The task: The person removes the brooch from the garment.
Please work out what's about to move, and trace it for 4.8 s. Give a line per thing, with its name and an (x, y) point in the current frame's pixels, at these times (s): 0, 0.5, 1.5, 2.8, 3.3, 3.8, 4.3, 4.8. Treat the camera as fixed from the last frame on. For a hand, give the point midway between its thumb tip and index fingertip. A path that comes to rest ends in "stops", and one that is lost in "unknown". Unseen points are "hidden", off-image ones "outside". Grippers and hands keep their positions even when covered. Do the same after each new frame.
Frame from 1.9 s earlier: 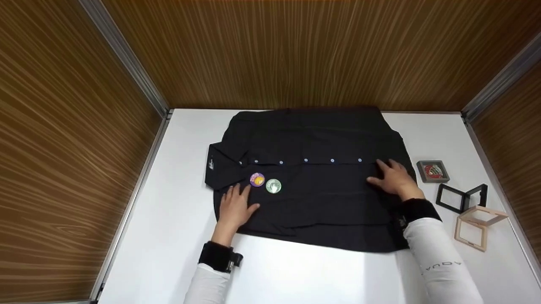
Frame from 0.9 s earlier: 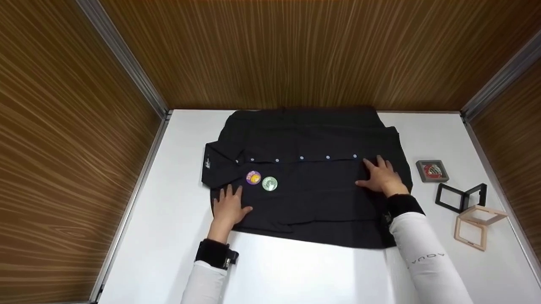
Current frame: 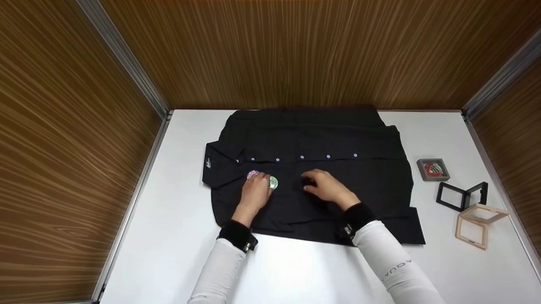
left hand: (275, 182) (278, 182) (274, 177) (267, 174) (262, 176) stops
right hand: (307, 179) (297, 184) (295, 187) (278, 178) (275, 176) (273, 177) stops

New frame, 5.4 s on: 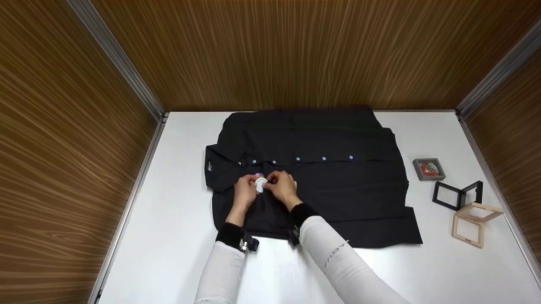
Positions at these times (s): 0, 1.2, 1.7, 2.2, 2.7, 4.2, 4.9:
round green pin badge: (260, 183) (260, 183) (260, 183) (260, 183) (259, 186) (246, 187) (260, 183)
left hand: (261, 180) (262, 179) (262, 180) (261, 181) (260, 183) (246, 183) (260, 179)
right hand: (270, 180) (271, 181) (275, 184) (275, 185) (276, 185) (283, 189) (283, 184)

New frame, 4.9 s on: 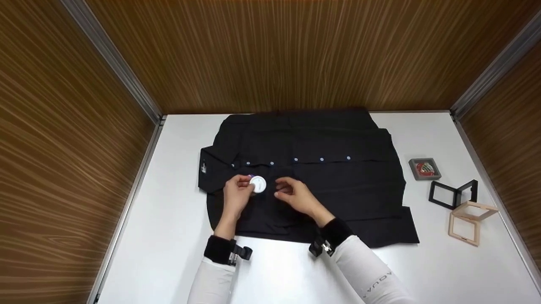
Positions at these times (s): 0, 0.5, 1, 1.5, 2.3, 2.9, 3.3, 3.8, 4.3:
round green pin badge: (258, 184) (270, 182) (274, 183) (275, 183) (276, 184) (276, 185) stops
left hand: (257, 180) (269, 179) (273, 179) (274, 180) (275, 181) (274, 182) (275, 182) stops

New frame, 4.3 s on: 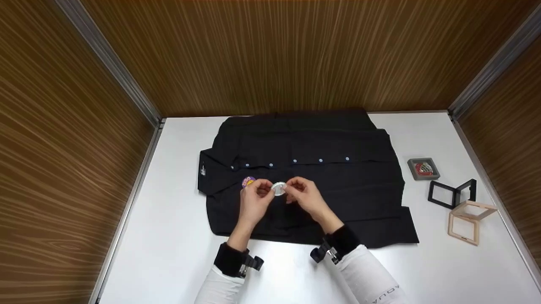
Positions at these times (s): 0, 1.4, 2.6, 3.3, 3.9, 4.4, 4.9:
round green pin badge: (279, 188) (292, 198) (369, 193) (415, 205) (450, 214) (466, 222) (466, 225)
left hand: (278, 186) (294, 201) (287, 203) (268, 204) (264, 206) stops
right hand: (289, 185) (300, 191) (380, 188) (425, 201) (461, 211) (480, 219) (481, 223)

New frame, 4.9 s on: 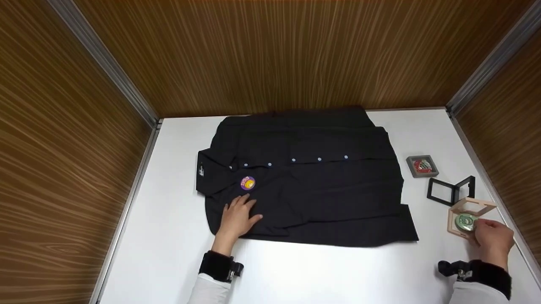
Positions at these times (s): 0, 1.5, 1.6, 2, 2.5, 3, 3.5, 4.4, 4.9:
round green pin badge: (465, 222) (464, 224) (464, 224) (464, 224) (462, 222) (460, 216) (464, 210) (454, 208) (453, 209)
beige hinged display case: (467, 219) (467, 219) (467, 219) (467, 219) (463, 218) (462, 216) (463, 213) (453, 209) (453, 210)
right hand: (480, 220) (483, 219) (492, 214) (493, 195) (480, 199) (475, 202) (467, 213) (456, 215) (453, 210)

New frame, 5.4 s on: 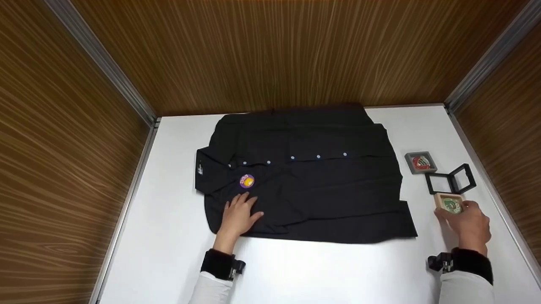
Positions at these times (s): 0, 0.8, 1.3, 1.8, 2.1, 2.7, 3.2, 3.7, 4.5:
round green pin badge: (452, 205) (455, 206) (464, 210) stops
beige hinged display case: (451, 206) (454, 207) (463, 211) stops
right hand: (457, 204) (459, 208) (468, 211) (474, 202) (448, 181) (351, 179) (295, 197) stops

